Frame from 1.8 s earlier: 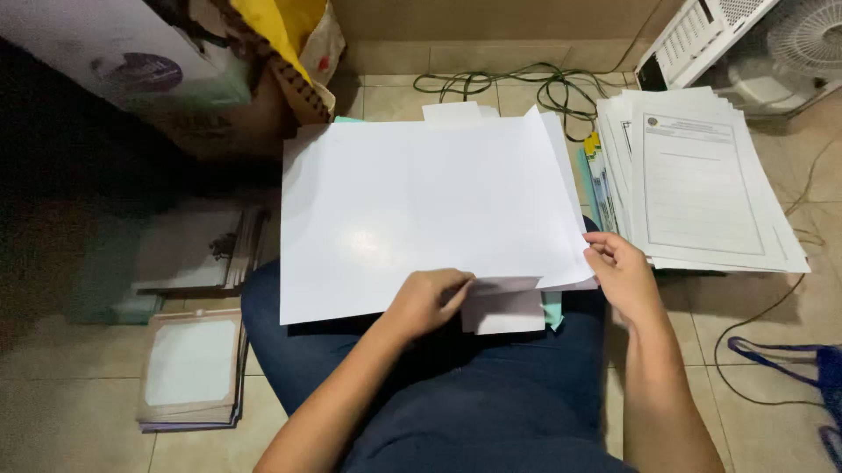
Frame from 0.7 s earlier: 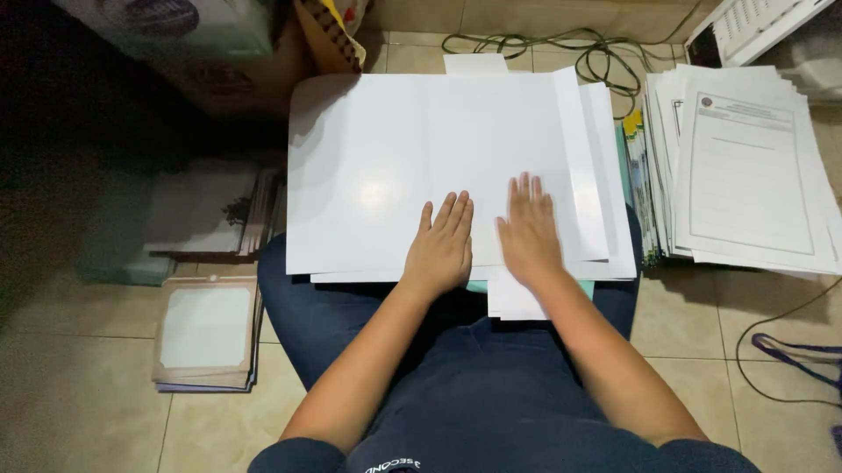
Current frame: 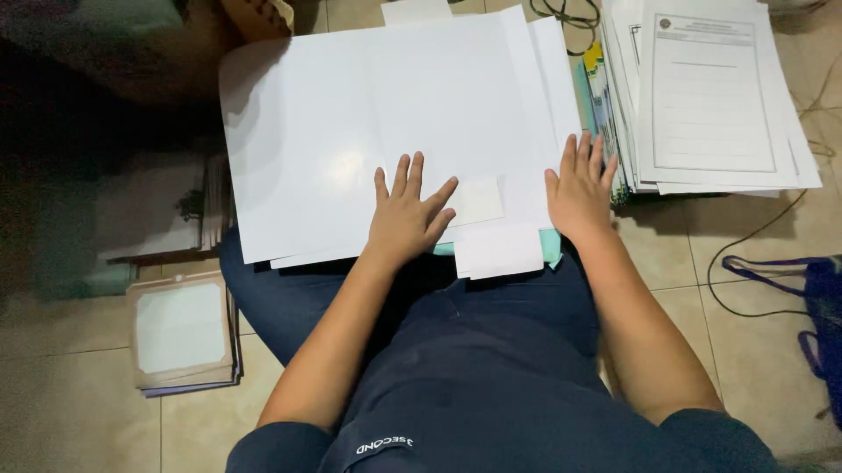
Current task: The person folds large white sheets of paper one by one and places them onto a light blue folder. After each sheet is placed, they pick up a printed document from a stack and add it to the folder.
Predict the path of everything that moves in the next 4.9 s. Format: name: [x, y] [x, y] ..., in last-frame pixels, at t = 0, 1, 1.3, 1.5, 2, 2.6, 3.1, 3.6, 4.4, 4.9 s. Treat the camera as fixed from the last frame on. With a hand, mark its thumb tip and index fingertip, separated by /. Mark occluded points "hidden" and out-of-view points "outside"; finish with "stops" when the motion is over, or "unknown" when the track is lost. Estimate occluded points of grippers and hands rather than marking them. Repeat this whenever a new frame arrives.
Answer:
white paper folder with printed cover: [388, 142] [341, 159] [337, 153] [338, 152] [338, 149] [340, 154] [369, 169] [443, 137] [431, 142] [429, 151]
left hand: [452, 214]/[455, 178] [487, 241]/[479, 187] [486, 261]/[486, 190] [487, 264]/[489, 192] [491, 249]/[487, 189] [483, 264]/[484, 196] [462, 241]/[494, 192] [306, 124]/[295, 107] [378, 134]/[360, 97] [388, 138]/[358, 98]
right hand: [550, 172]/[577, 135] [490, 195]/[483, 153] [489, 177]/[487, 138] [495, 166]/[490, 128] [484, 162]/[486, 122] [472, 111]/[479, 72] [600, 146]/[585, 126] [578, 120]/[588, 114] [406, 137]/[422, 92] [393, 135]/[401, 92]

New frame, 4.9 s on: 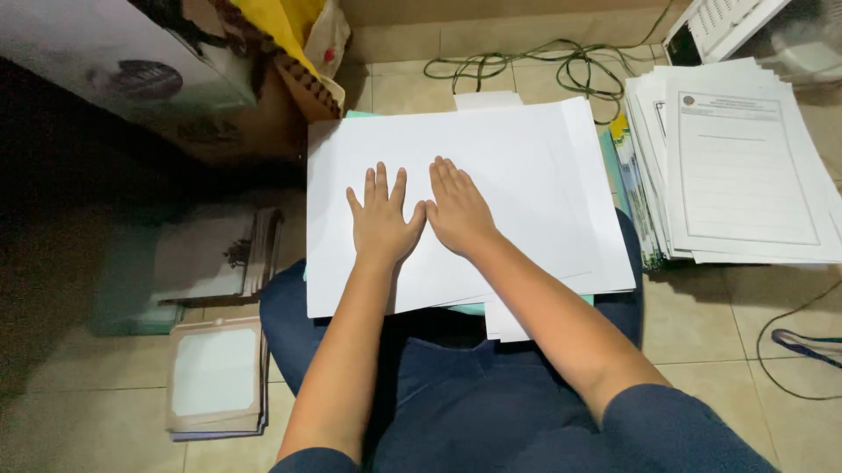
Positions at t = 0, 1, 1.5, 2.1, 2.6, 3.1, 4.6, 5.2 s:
white paper folder with printed cover: [463, 217] [458, 220] [464, 216] [472, 207] [456, 216] [461, 212] [815, 130] [759, 164]
white paper folder with printed cover: [599, 197] [599, 197] [599, 197] [599, 197] [599, 197] [599, 197] [599, 197] [534, 204]
left hand: [426, 205]/[400, 170] [416, 204]/[387, 169] [416, 198]/[391, 164] [422, 191]/[397, 158] [452, 299]/[416, 238] [454, 302]/[419, 237] [500, 325]/[529, 285] [498, 262]/[493, 274]
right hand: [430, 202]/[439, 164] [498, 221]/[503, 182] [522, 174]/[542, 141] [436, 196]/[446, 155] [504, 173]/[531, 141] [525, 195]/[548, 158] [786, 194]/[791, 183] [695, 262]/[699, 252]

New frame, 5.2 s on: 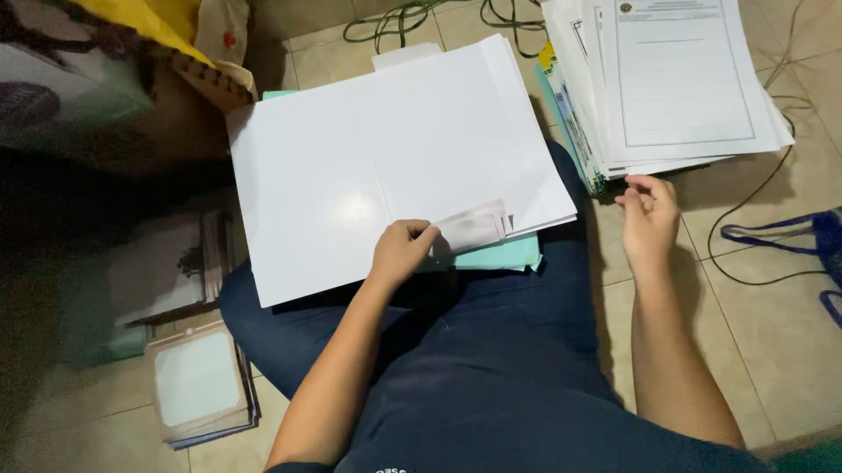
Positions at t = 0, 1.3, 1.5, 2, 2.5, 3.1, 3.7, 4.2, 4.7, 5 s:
white paper folder with printed cover: [395, 171] [330, 188] [327, 187] [328, 187] [331, 190] [289, 241] [213, 251] [214, 235] [217, 234] [227, 233]
left hand: [435, 230]/[436, 242] [431, 241]/[425, 202] [431, 241]/[421, 201] [430, 240]/[418, 199] [440, 242]/[438, 207] [404, 283]/[408, 242] [422, 267]/[418, 230] [424, 265]/[427, 230] [426, 273]/[429, 231] [429, 272]/[429, 234]
right hand: [631, 189]/[633, 178] [443, 212]/[447, 173] [443, 212]/[445, 173] [447, 210]/[450, 168] [493, 188]/[510, 152] [566, 166]/[527, 163] [441, 222]/[431, 195] [422, 201]/[417, 162] [418, 189]/[414, 151] [410, 173]/[408, 135]

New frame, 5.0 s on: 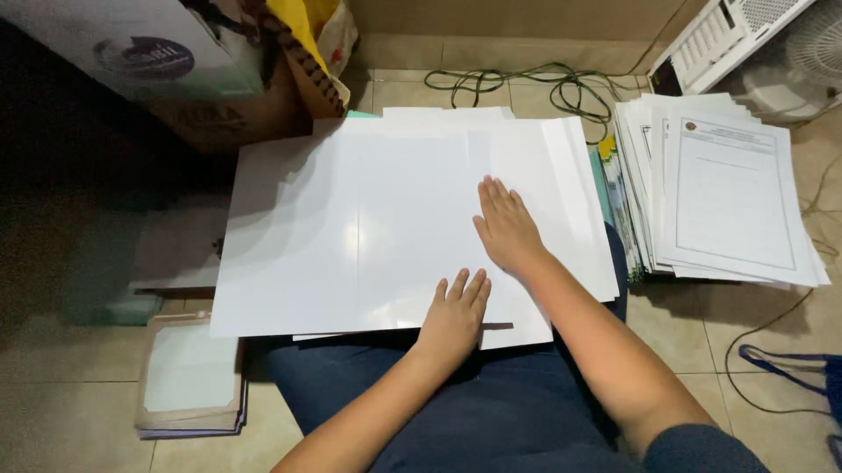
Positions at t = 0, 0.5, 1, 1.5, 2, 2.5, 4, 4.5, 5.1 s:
white paper folder with printed cover: [362, 234] [360, 232] [488, 260] [451, 232] [438, 230] [439, 236] stops
left hand: [473, 317]/[483, 279] [462, 312]/[481, 277] [395, 288]/[391, 277] [383, 205]/[338, 180] [401, 208]/[375, 177] [402, 211]/[380, 180] [409, 205]/[380, 173] [384, 218]/[355, 189] [398, 205]/[372, 175]
right hand: [478, 218]/[484, 183] [499, 229]/[499, 208] [633, 228]/[616, 202] [461, 230]/[482, 196] [488, 188]/[503, 156] [491, 182]/[508, 152] [486, 201]/[504, 167] [506, 184]/[523, 152] [479, 173]/[498, 140]

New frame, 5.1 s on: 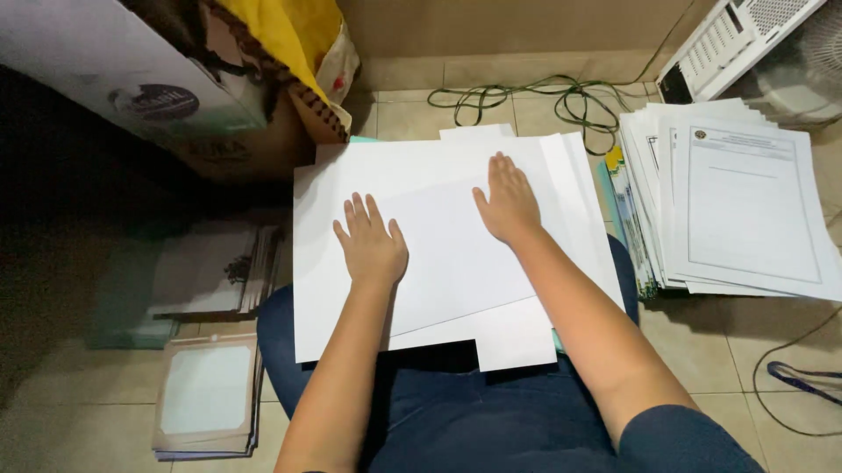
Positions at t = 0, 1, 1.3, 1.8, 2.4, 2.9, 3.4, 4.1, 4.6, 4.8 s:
white paper folder with printed cover: [445, 256] [442, 249] [444, 254] [454, 243] [458, 245] [469, 241] [428, 145] [741, 204] stops
white paper folder with printed cover: [414, 168] [414, 168] [414, 168] [414, 168] [414, 168] [414, 168] [414, 168] [414, 168] [441, 234] [440, 230]
left hand: [397, 224]/[372, 196] [393, 218]/[373, 191] [394, 224]/[377, 197] [396, 226]/[385, 197] [370, 231]/[350, 204] [440, 303]/[425, 255] [446, 270]/[443, 264] [476, 342]/[501, 289] [490, 330]/[489, 292] [485, 314]/[483, 267]
right hand: [477, 189]/[495, 156] [482, 200]/[502, 168] [471, 203]/[480, 171] [512, 252]/[531, 219] [528, 214]/[551, 188] [551, 239]/[543, 229] [564, 293]/[545, 269] [770, 262]/[780, 256] [610, 284]/[604, 281] [584, 288]/[581, 281]

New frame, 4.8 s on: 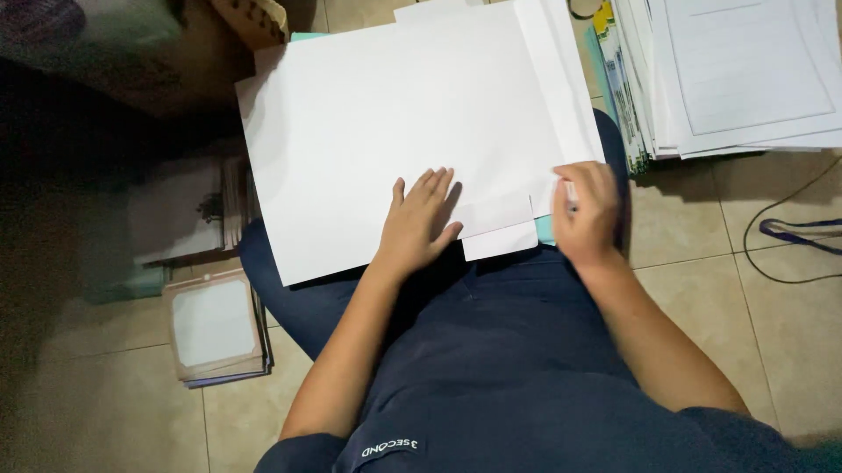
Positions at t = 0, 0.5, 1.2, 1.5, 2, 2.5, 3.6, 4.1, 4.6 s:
white paper folder with printed cover: [408, 138] [402, 143] [413, 143] [417, 145] [413, 145] [394, 140] [359, 156] [358, 155] [364, 162]
left hand: [459, 224]/[450, 173] [449, 211]/[437, 167] [450, 214]/[445, 165] [458, 211]/[443, 164] [493, 223]/[483, 176] [444, 228]/[449, 182] [477, 247]/[484, 187] [480, 247]/[483, 185] [453, 232]/[471, 183]
right hand: [561, 180]/[558, 172] [480, 187]/[494, 143] [455, 182]/[466, 137] [502, 162]/[529, 117] [527, 170]/[550, 130] [583, 149]/[565, 127] [474, 119]/[481, 77] [489, 174]/[494, 130] [479, 61]/[482, 25]

